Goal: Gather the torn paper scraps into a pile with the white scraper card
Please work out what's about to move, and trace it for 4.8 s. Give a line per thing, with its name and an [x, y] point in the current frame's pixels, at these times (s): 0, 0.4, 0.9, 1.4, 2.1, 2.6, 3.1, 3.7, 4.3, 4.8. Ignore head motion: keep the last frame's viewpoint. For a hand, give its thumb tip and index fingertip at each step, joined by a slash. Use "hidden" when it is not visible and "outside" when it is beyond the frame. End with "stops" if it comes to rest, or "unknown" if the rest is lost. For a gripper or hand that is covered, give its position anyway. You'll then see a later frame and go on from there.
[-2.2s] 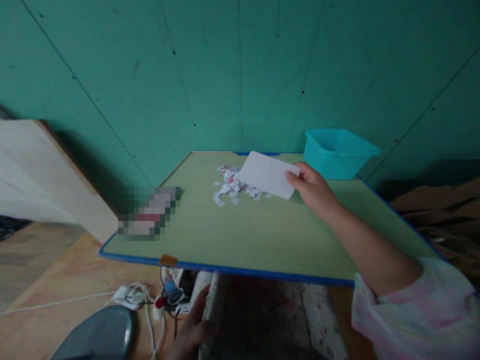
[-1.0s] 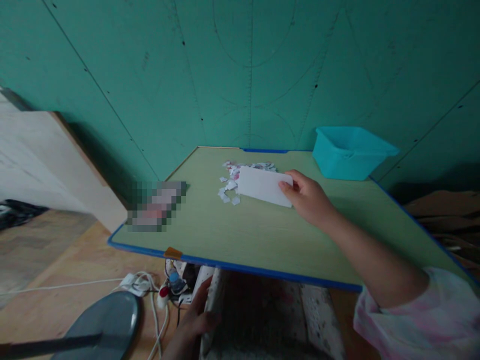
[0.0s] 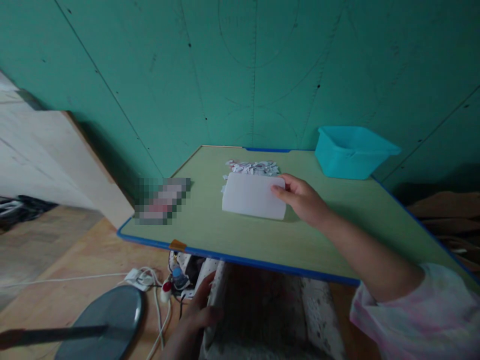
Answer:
white scraper card: [253, 196] [254, 200] [253, 202] [255, 196] [250, 212] [247, 228] [248, 235] [259, 200] [253, 212] [252, 212]
patterned fabric basket: [271, 314] [271, 314] [272, 313] [270, 313] [249, 312] [240, 314] [243, 314] [244, 314] [242, 315] [238, 314]
left hand: [218, 313]/[219, 276] [220, 310]/[223, 273] [218, 312]/[220, 275] [219, 307]/[220, 274] [190, 308]/[193, 276] [186, 310]/[194, 273] [186, 311]/[192, 273] [186, 311]/[191, 276] [186, 313]/[190, 277] [183, 310]/[190, 271]
right hand: [270, 189]/[271, 190] [269, 193]/[270, 195] [269, 193]/[271, 196] [270, 191]/[270, 193] [265, 201]/[263, 201] [262, 218]/[267, 219] [264, 224]/[267, 225] [272, 191]/[272, 191] [268, 201]/[267, 201] [265, 203]/[266, 203]

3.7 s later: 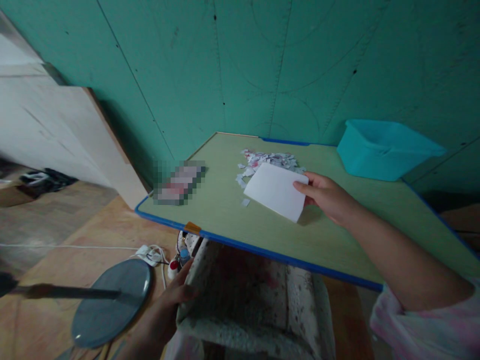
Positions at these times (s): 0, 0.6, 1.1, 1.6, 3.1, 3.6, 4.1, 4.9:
white scraper card: [276, 192] [270, 203] [268, 202] [262, 219] [297, 182] [299, 181] [286, 184] [278, 196]
right hand: [292, 183]/[290, 184] [288, 193]/[285, 194] [284, 194]/[283, 196] [280, 209]/[280, 210] [312, 172]/[315, 177] [313, 170]/[317, 174] [302, 175]/[304, 178] [293, 183]/[293, 185]

